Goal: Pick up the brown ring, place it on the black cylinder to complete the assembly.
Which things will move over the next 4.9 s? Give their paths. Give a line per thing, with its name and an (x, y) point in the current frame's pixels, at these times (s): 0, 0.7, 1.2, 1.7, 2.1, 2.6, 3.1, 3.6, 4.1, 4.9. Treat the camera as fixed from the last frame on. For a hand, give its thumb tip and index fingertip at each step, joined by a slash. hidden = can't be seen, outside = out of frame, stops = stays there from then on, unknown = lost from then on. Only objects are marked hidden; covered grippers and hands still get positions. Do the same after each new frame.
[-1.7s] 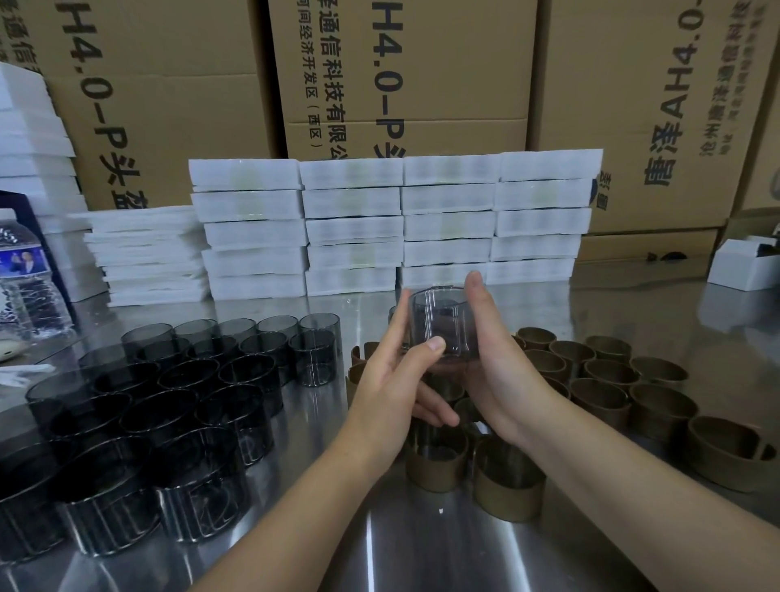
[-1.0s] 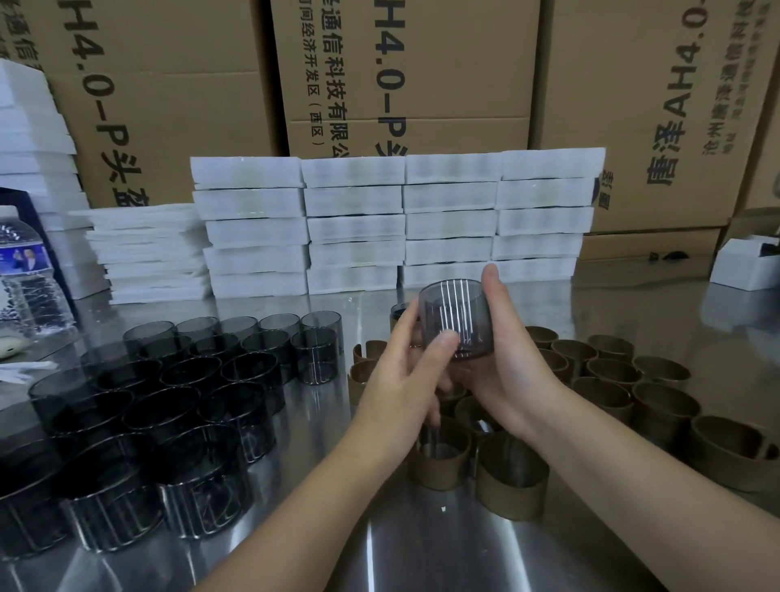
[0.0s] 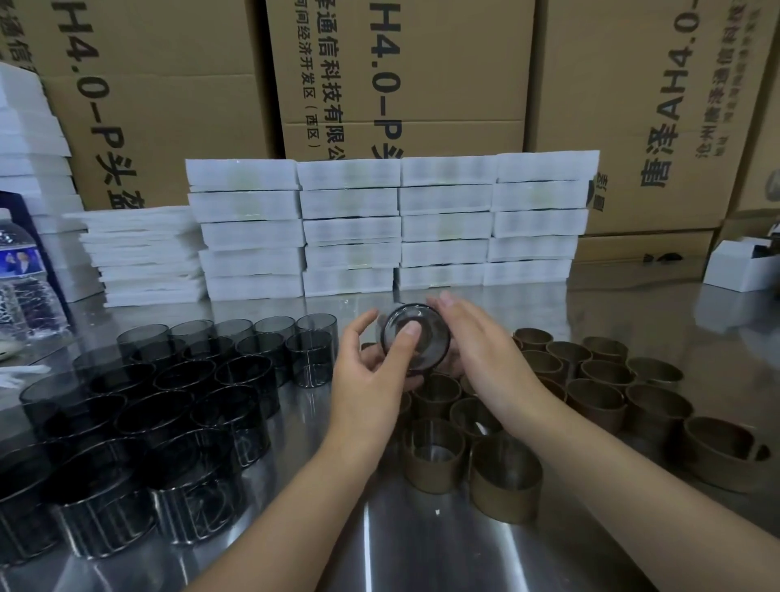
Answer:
smoky black glass cylinder: (414, 338) (430, 328) (445, 335) (446, 339) (436, 340) (380, 334) (341, 331) (349, 336) (390, 341) (379, 338)
brown ring sleeve: (434, 456) (434, 456) (434, 456) (434, 456) (434, 456) (434, 456) (426, 446) (433, 324) (408, 322) (413, 334)
left hand: (420, 332)/(391, 305) (391, 318)/(416, 314) (406, 320)/(436, 327) (411, 321)/(430, 315) (411, 315)/(426, 313) (391, 316)/(367, 312) (344, 311)/(330, 321) (353, 315)/(335, 314) (383, 308)/(391, 313) (415, 334)/(366, 308)
right hand: (431, 288)/(413, 301) (413, 329)/(416, 292) (414, 321)/(421, 304) (427, 304)/(422, 308) (438, 293)/(421, 301) (422, 318)/(418, 328) (385, 419)/(402, 425) (428, 326)/(447, 347) (409, 351)/(425, 348) (417, 343)/(397, 309)

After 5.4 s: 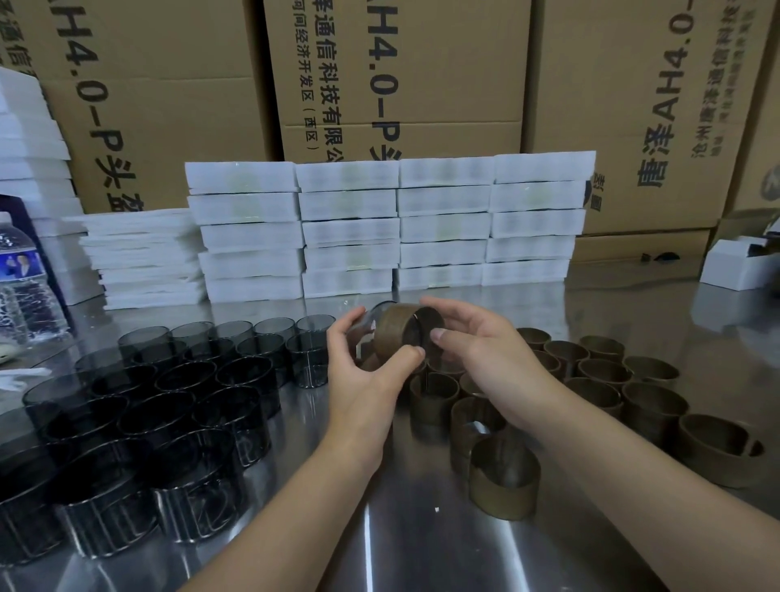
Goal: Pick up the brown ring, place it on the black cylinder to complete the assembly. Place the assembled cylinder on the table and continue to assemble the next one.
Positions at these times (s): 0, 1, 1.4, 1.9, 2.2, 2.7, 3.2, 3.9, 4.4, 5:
smoky black glass cylinder: (383, 336) (429, 343) (432, 341) (433, 340) (431, 341) (428, 342) (432, 339) (470, 292) (473, 318) (481, 316)
brown ring sleeve: (407, 334) (433, 342) (429, 346) (431, 347) (429, 348) (425, 350) (428, 343) (459, 298) (464, 326) (459, 325)
left hand: (425, 354)/(377, 300) (424, 331)/(415, 314) (406, 317)/(418, 312) (405, 318)/(419, 310) (404, 320)/(427, 314) (397, 317)/(426, 318) (402, 310)/(427, 307) (434, 349)/(451, 344) (430, 351)/(447, 347) (418, 366)/(435, 358)
right hand: (433, 333)/(414, 301) (447, 290)/(401, 328) (449, 295)/(403, 325) (443, 300)/(403, 326) (439, 300)/(402, 325) (439, 298)/(400, 321) (438, 296)/(407, 309) (475, 295)/(475, 292) (477, 318)/(475, 312) (347, 327)/(334, 305)

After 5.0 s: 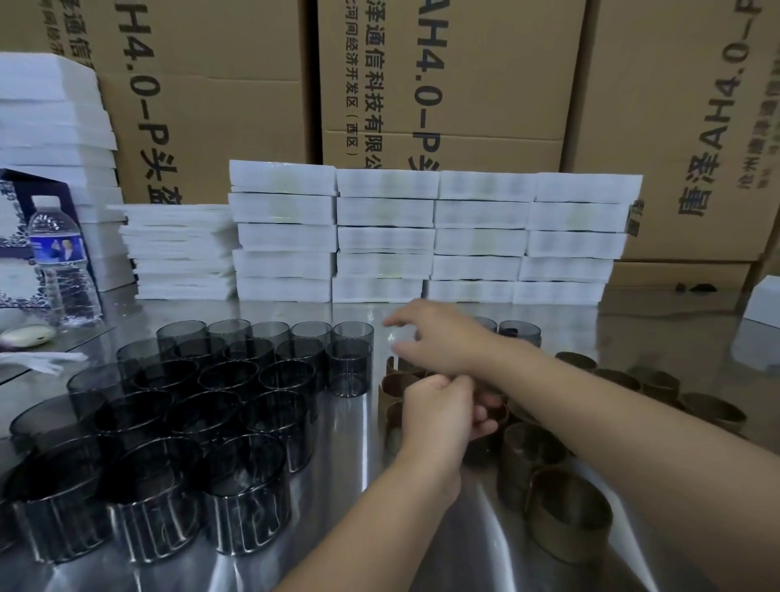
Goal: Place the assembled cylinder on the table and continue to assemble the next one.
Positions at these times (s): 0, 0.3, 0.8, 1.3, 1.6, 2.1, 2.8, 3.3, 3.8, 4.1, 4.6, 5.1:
smoky black glass cylinder: (349, 367) (349, 367) (381, 308) (489, 352) (494, 353) (492, 353) (499, 352) (496, 353) (510, 364) (515, 367) (510, 372) (515, 375)
left hand: (470, 385)/(490, 379) (430, 399)/(448, 383) (458, 395)/(487, 376) (484, 360)/(474, 350) (471, 348)/(481, 344) (482, 367)/(467, 343) (487, 367)/(481, 348) (468, 355)/(482, 351) (485, 373)/(489, 344) (489, 370)/(495, 348) (476, 360)/(492, 360) (493, 369)/(491, 364)
right hand: (393, 337)/(378, 314) (365, 376)/(348, 350) (390, 315)/(395, 305) (495, 371)/(496, 363) (484, 383)/(486, 373) (488, 389)/(484, 374) (497, 379)/(491, 351) (496, 381)/(496, 340) (475, 391)/(505, 315) (496, 387)/(507, 318) (482, 402)/(498, 327) (483, 399)/(500, 339)

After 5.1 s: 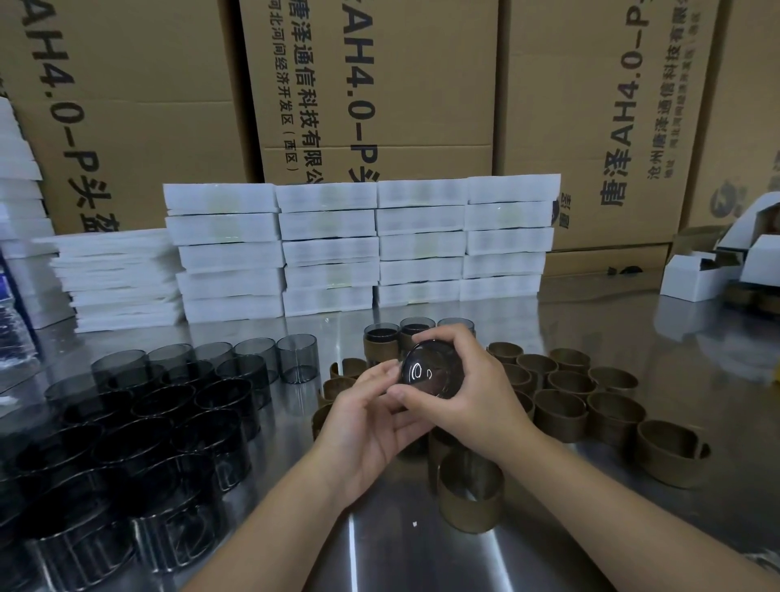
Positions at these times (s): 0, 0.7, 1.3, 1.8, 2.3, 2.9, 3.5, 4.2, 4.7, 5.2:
smoky black glass cylinder: (430, 370) (419, 382) (421, 380) (424, 376) (432, 373) (443, 380) (444, 379) (431, 365) (417, 355) (409, 352)
left hand: (405, 366)/(415, 362) (394, 355)/(428, 362) (397, 356)/(426, 360) (400, 357)/(427, 358) (406, 369)/(435, 369) (417, 378)/(444, 376) (418, 368)/(441, 366) (421, 366)/(427, 357) (398, 360)/(422, 353) (390, 355)/(416, 351)
right hand: (390, 394)/(412, 339) (381, 422)/(404, 342) (381, 412)/(400, 339) (385, 411)/(415, 340) (391, 397)/(415, 341) (409, 364)/(416, 339) (434, 335)/(420, 345) (458, 331)/(442, 326) (444, 340)/(427, 320) (422, 374)/(417, 317)

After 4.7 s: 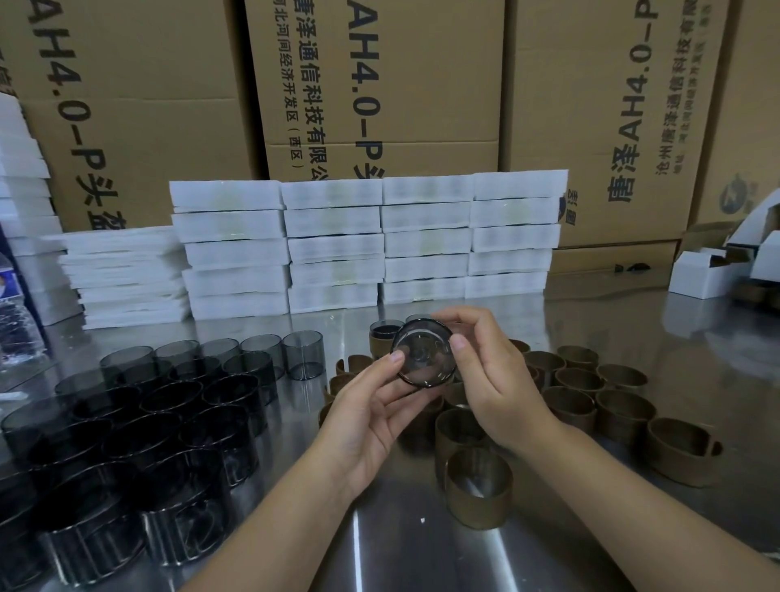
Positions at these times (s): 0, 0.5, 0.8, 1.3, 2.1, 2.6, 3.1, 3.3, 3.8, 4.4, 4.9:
smoky black glass cylinder: (424, 352) (417, 348) (418, 346) (424, 354) (432, 361) (438, 362) (447, 366) (448, 366) (445, 366) (445, 359) (441, 358)
left hand: (405, 356)/(429, 349) (398, 351)/(424, 347) (402, 351)/(423, 351) (430, 352)/(440, 354) (445, 378)/(444, 348) (442, 375)/(453, 355) (449, 380)/(440, 348) (456, 385)/(438, 344) (452, 381)/(437, 341) (455, 372)/(457, 363) (448, 375)/(443, 349)
right hand: (452, 337)/(435, 317) (429, 370)/(425, 313) (417, 379)/(423, 310) (419, 355)/(429, 308) (430, 343)/(412, 347) (435, 323)/(400, 351) (425, 345)/(441, 344) (434, 343)/(438, 344) (433, 340)/(426, 348) (443, 317)/(408, 348) (451, 318)/(438, 325)

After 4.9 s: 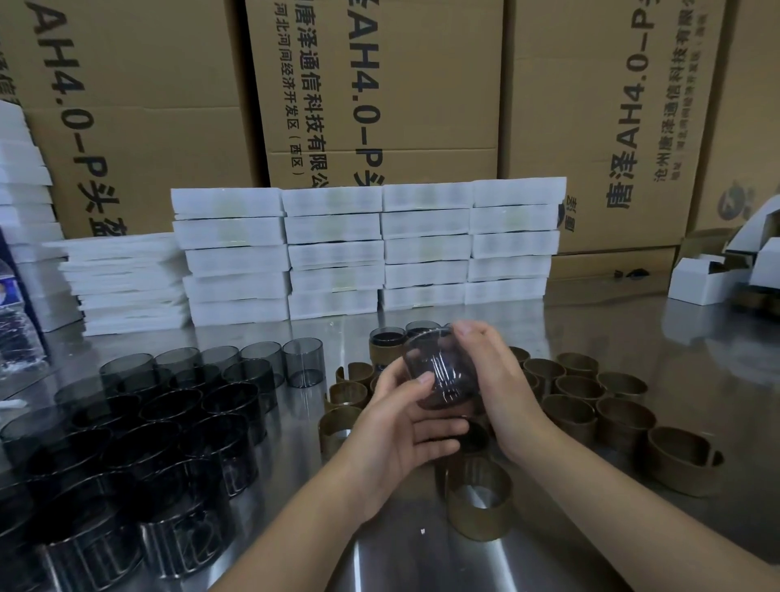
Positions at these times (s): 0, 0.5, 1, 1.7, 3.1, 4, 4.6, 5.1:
smoky black glass cylinder: (441, 367) (421, 366) (438, 375) (443, 375) (377, 370) (388, 373) (411, 374) (397, 365)
brown ring sleeve: (468, 439) (468, 439) hidden hidden (455, 441) (448, 356) (426, 373) (410, 361)
left hand: (448, 385)/(443, 358) (404, 354)/(444, 376) (417, 361)/(458, 386) (425, 366)/(456, 379) (378, 350)/(368, 347) (393, 351)/(375, 333) (410, 352)/(405, 351) (409, 370)/(389, 345)
right hand: (451, 327)/(438, 334) (400, 393)/(410, 330) (405, 387)/(429, 347) (433, 349)/(445, 353) (420, 399)/(452, 421) (437, 358)/(461, 377) (403, 405)/(411, 330) (409, 374)/(416, 318)

